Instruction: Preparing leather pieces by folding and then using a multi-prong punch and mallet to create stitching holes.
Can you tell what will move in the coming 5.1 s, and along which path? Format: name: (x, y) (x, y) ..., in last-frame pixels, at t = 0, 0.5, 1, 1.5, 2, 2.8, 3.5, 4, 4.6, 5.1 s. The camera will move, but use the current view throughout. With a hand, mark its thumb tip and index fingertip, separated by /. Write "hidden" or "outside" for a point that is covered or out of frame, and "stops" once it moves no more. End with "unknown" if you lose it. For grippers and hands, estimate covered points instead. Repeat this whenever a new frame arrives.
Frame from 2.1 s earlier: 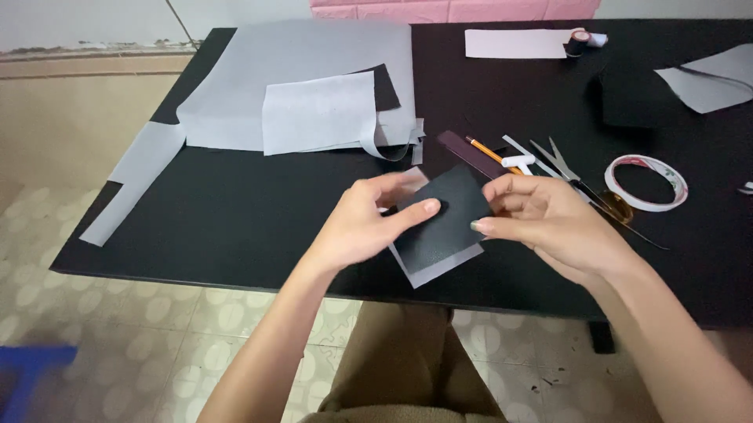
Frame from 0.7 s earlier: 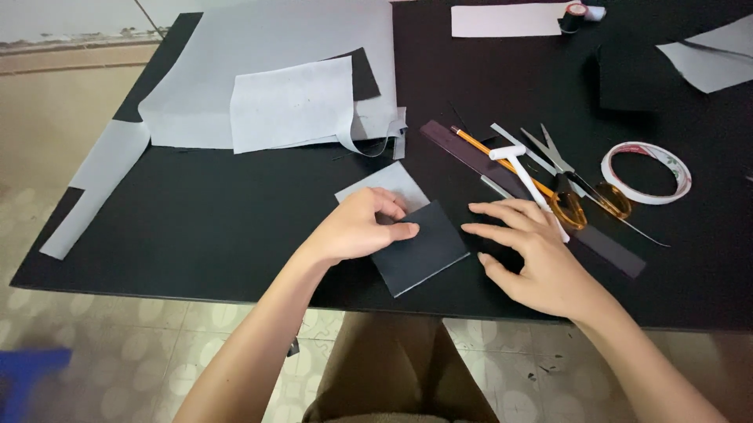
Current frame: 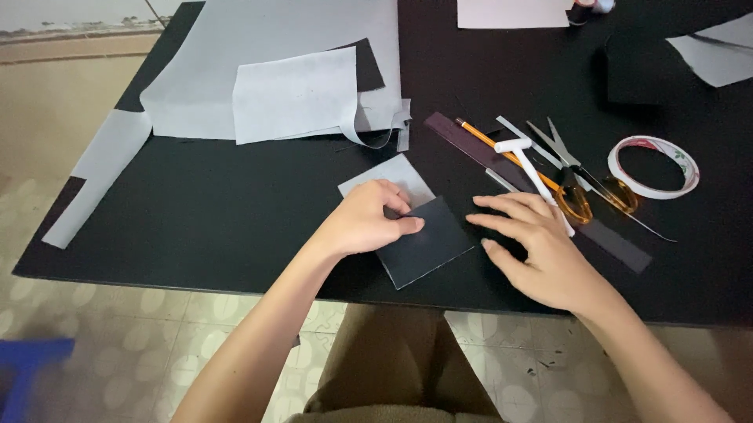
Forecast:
left hand: (421, 225)/(415, 225) (421, 226)/(412, 220) (422, 225)/(416, 222) (422, 225)/(415, 224) (422, 225)/(413, 226) (372, 198)/(387, 182) (368, 197)/(391, 184) (369, 197)/(390, 186) (367, 196)/(392, 185) (367, 198)/(398, 186)
right hand: (487, 240)/(469, 221) (465, 243)/(452, 224) (465, 246)/(451, 225) (472, 248)/(457, 196) (465, 252)/(446, 217) (452, 247)/(441, 220) (403, 277)/(373, 248) (384, 263)/(367, 229) (399, 300)/(370, 262) (374, 305)/(365, 242)

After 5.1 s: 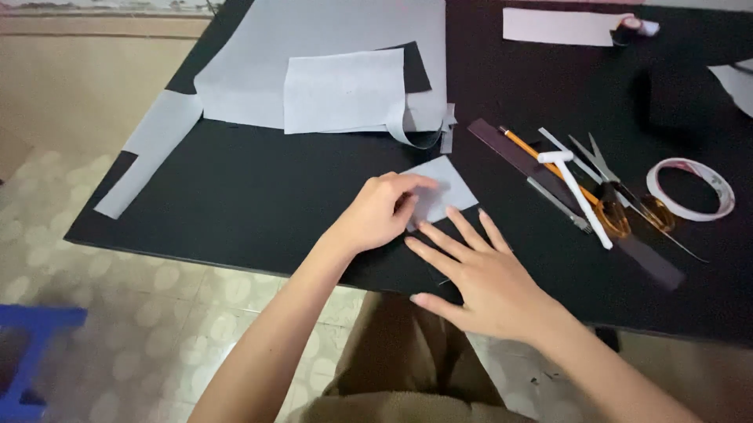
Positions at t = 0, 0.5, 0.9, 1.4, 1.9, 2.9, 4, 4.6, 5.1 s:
black leather square: (452, 246) (451, 247) (456, 247) (457, 249) (458, 253) (487, 201) (491, 218) (496, 195) (485, 215)
gray leather rectangle: (441, 193) (441, 193) (441, 193) (443, 196) (447, 206) (497, 128) (513, 141) (561, 127) (525, 145)
left hand: (410, 196)/(440, 187) (414, 200)/(439, 187) (428, 203)/(433, 176) (422, 198)/(433, 175) (444, 225)/(423, 171) (468, 178)/(453, 191) (479, 186)/(479, 160) (485, 198)/(479, 208) (467, 180)/(468, 171)
right hand: (414, 299)/(406, 238) (421, 321)/(411, 247) (437, 265)/(415, 233) (445, 276)/(418, 245) (549, 243)/(541, 210) (521, 164)/(503, 163) (518, 175)/(509, 167) (542, 171)/(535, 154) (515, 185)/(517, 166)

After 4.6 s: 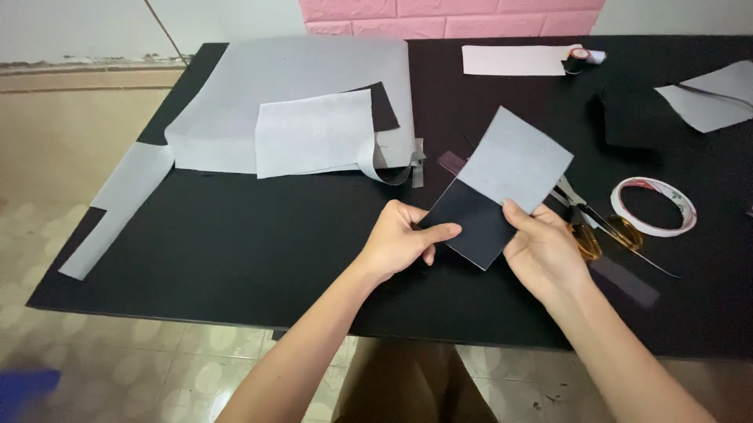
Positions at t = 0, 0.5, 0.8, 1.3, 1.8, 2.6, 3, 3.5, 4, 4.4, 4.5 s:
black leather square: (468, 224) (460, 245) (462, 248) (461, 268) (455, 269) (455, 269) (455, 269) (440, 278) (427, 259) (443, 234) (443, 229)
gray leather rectangle: (515, 161) (483, 180) (470, 183) (451, 217) (446, 219) (446, 219) (446, 219) (465, 212) (449, 192) (456, 166) (456, 165)
white mallet: (543, 219) (543, 219) (543, 219) (543, 219) (543, 219) (608, 215) (523, 238) (616, 198) (505, 170) (505, 145) (517, 137)
metal multi-prong punch: (526, 233) (526, 233) (526, 233) (526, 233) (526, 233) (526, 235) (524, 243) (567, 217) (473, 203) (478, 208) (485, 193)
left hand: (456, 229)/(451, 240) (438, 213)/(438, 204) (432, 221)/(430, 227) (474, 290)/(476, 222) (457, 242)/(451, 221) (500, 223)/(499, 207) (486, 234)/(490, 221) (463, 290)/(487, 223) (437, 270)/(439, 196) (444, 233)/(446, 194) (455, 252)/(449, 196)
right hand: (508, 200)/(500, 182) (484, 215)/(484, 195) (487, 211)/(503, 191) (574, 215)/(582, 202) (570, 222)/(585, 206) (567, 213)/(573, 223) (527, 247)/(529, 229) (573, 217)/(551, 224) (475, 206)/(471, 233) (480, 201)/(481, 229) (487, 190)/(486, 220)

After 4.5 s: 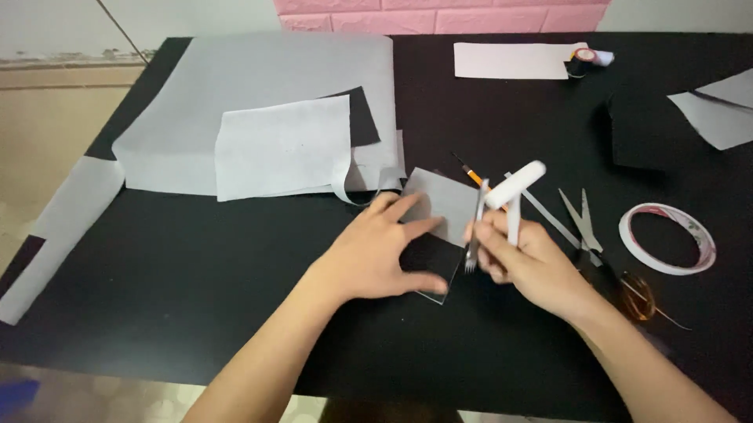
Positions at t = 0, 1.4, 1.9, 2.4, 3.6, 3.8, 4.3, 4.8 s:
black leather square: (428, 264) (410, 293) stops
gray leather rectangle: (440, 208) (464, 250) stops
white mallet: (514, 208) (450, 254) (452, 253) (450, 255) (516, 255) (491, 276) (465, 293) (469, 290)
metal multi-prong punch: (476, 227) (441, 268) (442, 269) (442, 272) (455, 272) (453, 275) (447, 288) (453, 277)
left hand: (442, 293)/(436, 224) (445, 257)/(448, 244) (441, 253)/(448, 237) (441, 254)/(451, 238) (459, 284)/(458, 280) (459, 286)/(460, 281) (453, 283)/(442, 290) (457, 286)/(450, 292)
right hand: (480, 222)/(478, 256) (444, 257)/(449, 290) (446, 258)/(448, 288) (445, 257)/(452, 288) (561, 273)/(549, 271) (544, 290)/(529, 273) (524, 300)/(510, 284) (526, 300)/(517, 283)

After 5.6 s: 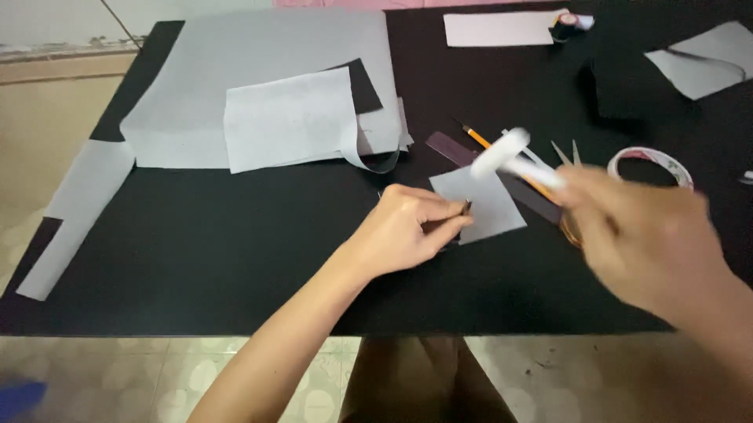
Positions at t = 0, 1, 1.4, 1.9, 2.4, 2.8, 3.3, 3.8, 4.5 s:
white mallet: (526, 169) (468, 153) (452, 176) (453, 184) (457, 187) (455, 186) (460, 190) (462, 190) (466, 193)
metal multi-prong punch: (465, 213) (463, 207) (453, 208) (454, 206) (449, 207) (452, 206) (428, 183) (443, 203) (446, 199)
left hand: (471, 223)/(472, 215) (461, 213)/(469, 213) (460, 213)/(458, 217) (457, 209)/(459, 214) (456, 213)/(459, 218) (461, 212)/(460, 220) (428, 171)/(439, 174) (449, 191)/(455, 201) (453, 190)/(459, 199)
right hand: (567, 200)/(557, 184) (482, 176)/(486, 171) (455, 224)/(474, 212) (464, 239)/(463, 231) (470, 244)/(466, 244) (469, 246)/(464, 238) (468, 242)/(454, 227) stops

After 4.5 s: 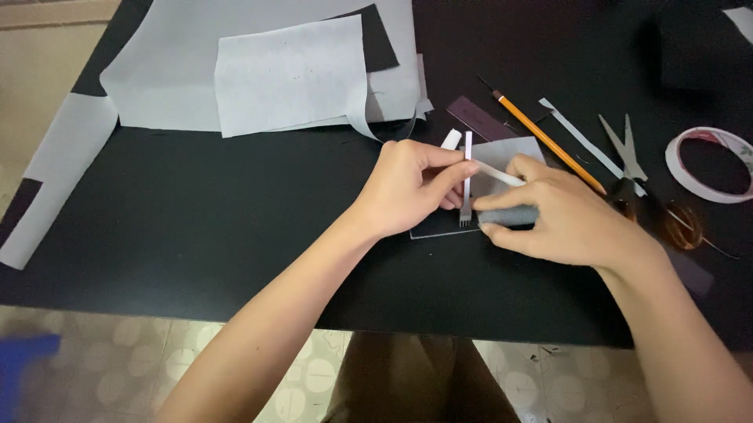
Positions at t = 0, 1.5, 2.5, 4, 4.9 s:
metal multi-prong punch: (467, 180) (471, 183) (481, 189) (466, 179) (471, 185)
left hand: (477, 170)/(484, 180) (484, 174)/(461, 200) (487, 200)/(454, 215) (475, 168)/(468, 194) (480, 179)/(454, 198)
right hand: (488, 234)/(469, 209) (490, 235)/(476, 225) (490, 232)/(484, 226) (482, 226)/(475, 207) (486, 227)/(478, 208)

